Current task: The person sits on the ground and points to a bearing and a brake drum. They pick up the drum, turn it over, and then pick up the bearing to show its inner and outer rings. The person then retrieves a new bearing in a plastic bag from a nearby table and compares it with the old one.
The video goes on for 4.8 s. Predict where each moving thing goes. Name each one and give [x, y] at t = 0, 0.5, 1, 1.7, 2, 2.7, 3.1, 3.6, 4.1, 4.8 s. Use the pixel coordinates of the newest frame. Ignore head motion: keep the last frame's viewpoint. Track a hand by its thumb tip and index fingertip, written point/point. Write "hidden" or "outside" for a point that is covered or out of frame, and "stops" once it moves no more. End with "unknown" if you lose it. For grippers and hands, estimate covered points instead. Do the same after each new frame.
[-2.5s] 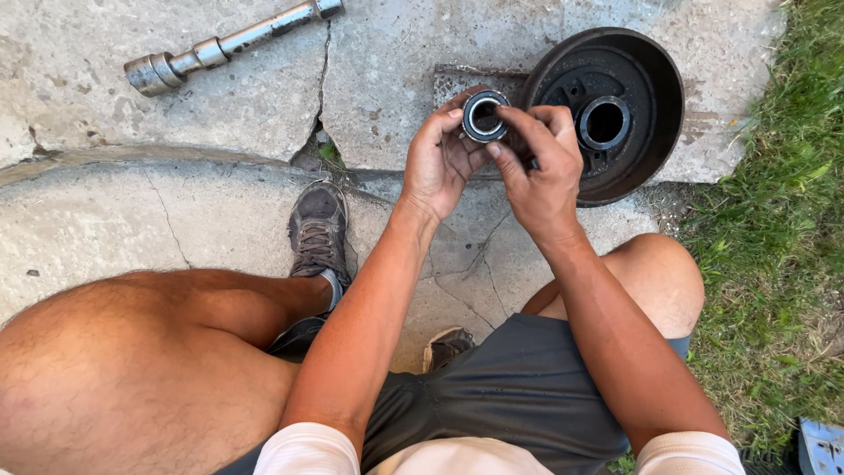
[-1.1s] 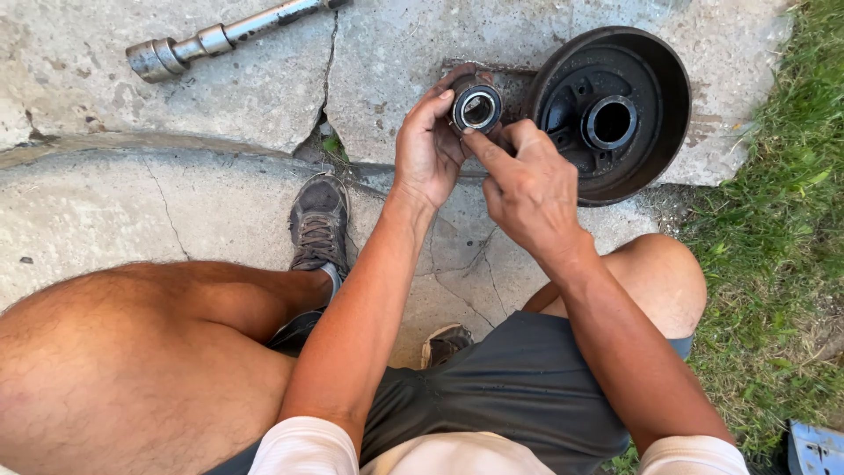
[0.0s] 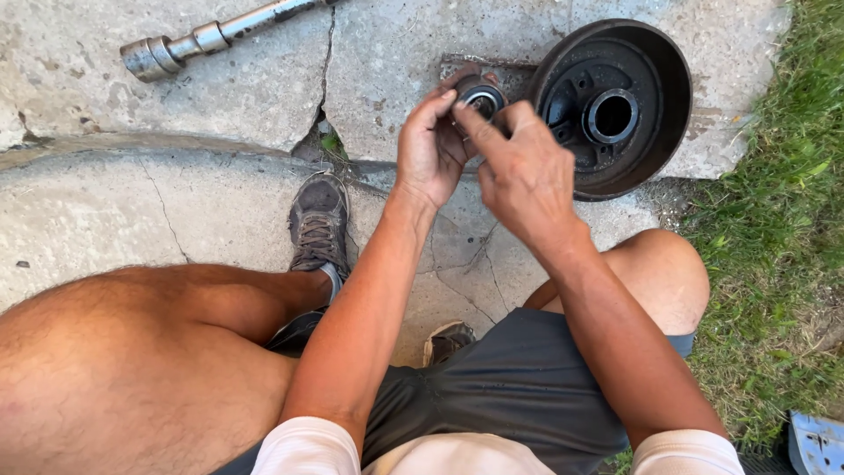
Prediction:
steel wheel bearing with dark seal: [480, 103] [475, 106] [481, 113] [473, 107] [480, 101] [500, 97] [500, 94] [506, 102] stops
left hand: [454, 96]/[470, 71] [449, 91]/[466, 71] [460, 102]/[473, 78] [449, 95]/[465, 74] [465, 100]/[467, 68] [507, 130]/[487, 63] [509, 128]/[484, 39] [505, 132]/[486, 54] [509, 124]/[487, 51] [508, 120]/[481, 51]
right hand: [498, 146]/[464, 98] [519, 157]/[494, 114] [525, 145]/[498, 85] [502, 170]/[478, 129] [489, 149]/[497, 109] [504, 129]/[510, 111] [520, 119]/[511, 116] [517, 119]/[514, 131] stops

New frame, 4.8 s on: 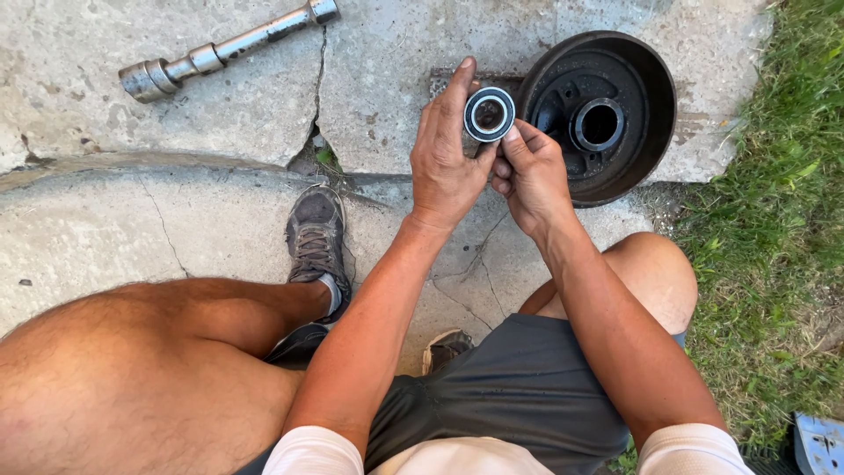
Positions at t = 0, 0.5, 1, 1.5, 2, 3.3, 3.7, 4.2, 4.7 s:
steel wheel bearing with dark seal: [488, 115] [490, 117] [487, 116] [487, 117] [485, 118] [487, 117] [488, 117] [445, 111] [466, 121]
left hand: [497, 132]/[467, 68] [496, 134]/[468, 71] [494, 135]/[467, 71] [494, 133]/[468, 72] [495, 132]/[468, 74] [497, 130]/[470, 73] [496, 131]/[476, 71] [464, 133]/[413, 63] [470, 146]/[452, 79]
right hand: [504, 125]/[501, 137] [505, 125]/[498, 134] [503, 125]/[500, 137] [503, 123]/[499, 137] [504, 125]/[497, 134] [504, 122]/[500, 136] [505, 123]/[500, 137] [595, 101]/[588, 81] [671, 126]/[645, 109]

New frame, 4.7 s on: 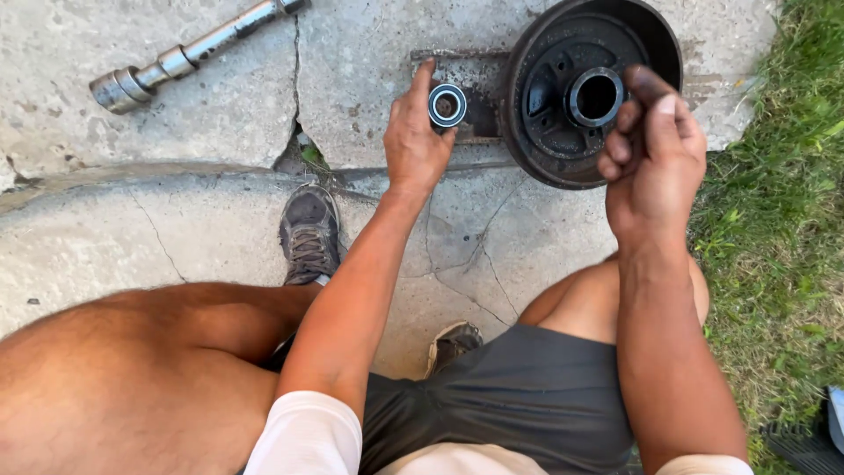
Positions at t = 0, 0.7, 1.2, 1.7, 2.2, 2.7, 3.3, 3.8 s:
steel wheel bearing with dark seal: [446, 106] [461, 93] [399, 70] [399, 70] [399, 70] [399, 70] hidden hidden
left hand: [457, 131]/[428, 62] [458, 120]/[465, 56] [488, 419]/[506, 316] unknown
right hand: [665, 93]/[636, 76] [630, 137]/[559, 137] [421, 397]/[389, 392] unknown

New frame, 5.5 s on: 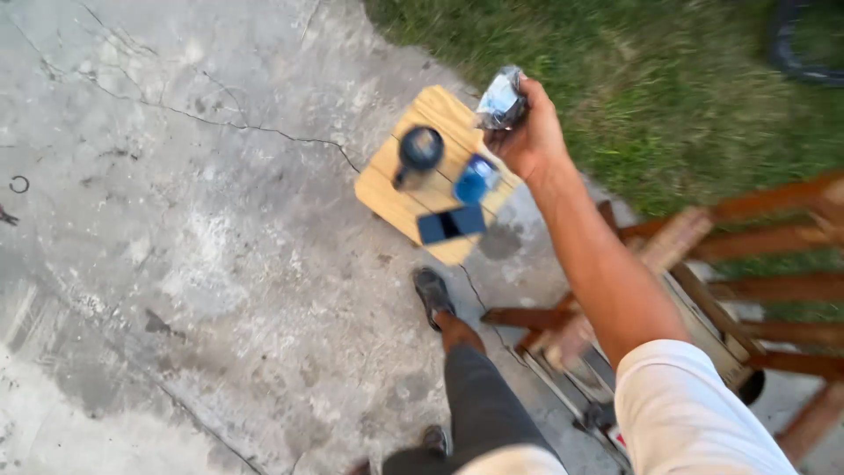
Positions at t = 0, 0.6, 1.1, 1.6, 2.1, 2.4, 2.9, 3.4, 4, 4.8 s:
new bearing in clear plastic bag: [501, 103] outside outside outside outside outside outside outside outside outside
right hand: [518, 84]/[504, 89] outside outside outside outside outside outside outside outside outside

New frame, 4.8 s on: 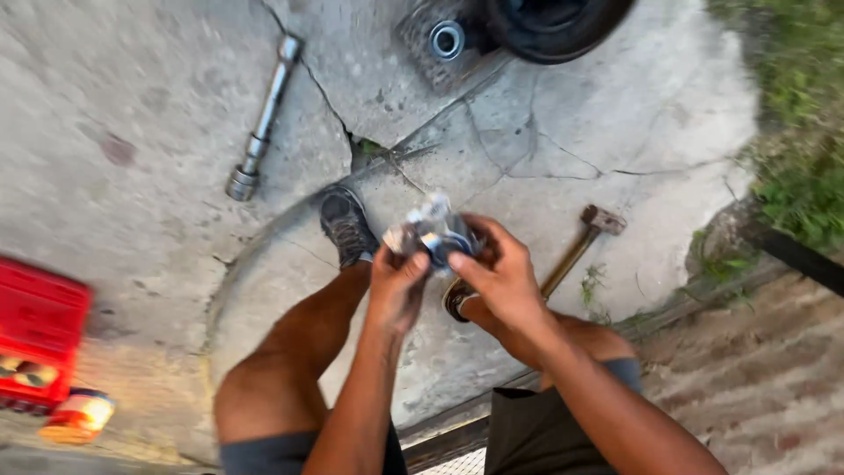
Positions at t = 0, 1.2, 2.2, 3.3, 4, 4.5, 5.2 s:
new bearing in clear plastic bag: [437, 237] [405, 77] [419, 68] stops
left hand: [431, 257]/[415, 231] [399, 83]/[392, 82] [406, 73]/[407, 67] [413, 76]/[407, 68] [417, 70]/[407, 64] stops
right hand: [448, 263]/[462, 220] [416, 262]/[399, 234] [424, 257]/[408, 235] [430, 255]/[414, 233] stops

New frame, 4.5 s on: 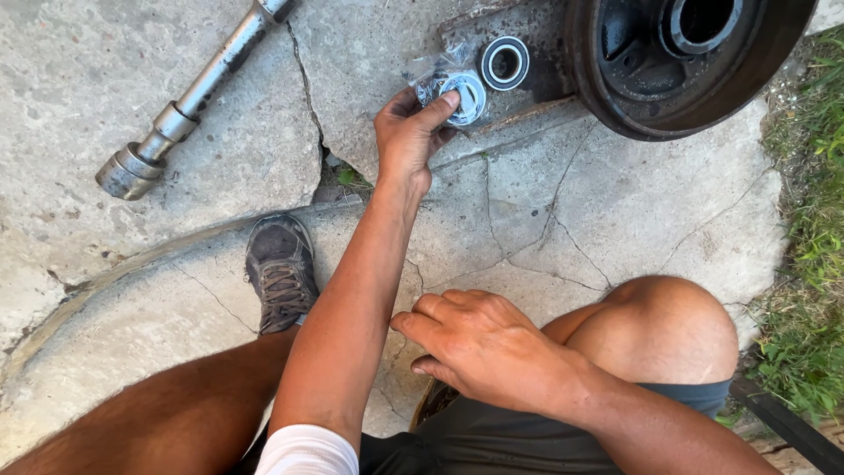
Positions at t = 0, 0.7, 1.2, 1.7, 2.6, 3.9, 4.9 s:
new bearing in clear plastic bag: [454, 91] [453, 92] [452, 92] [453, 92] [452, 95] [459, 109] [448, 122]
left hand: [456, 96]/[441, 89] [457, 96]/[441, 89] [457, 97]/[441, 90] [441, 118]/[434, 107] [443, 121]/[436, 107] [469, 131]/[447, 104] [457, 141]/[439, 118]
right hand: [419, 373]/[402, 328] [419, 375]/[405, 332] [422, 375]/[406, 332] [422, 373]/[406, 332] [422, 369]/[406, 328] [498, 126]/[497, 103] [483, 138]/[480, 117]

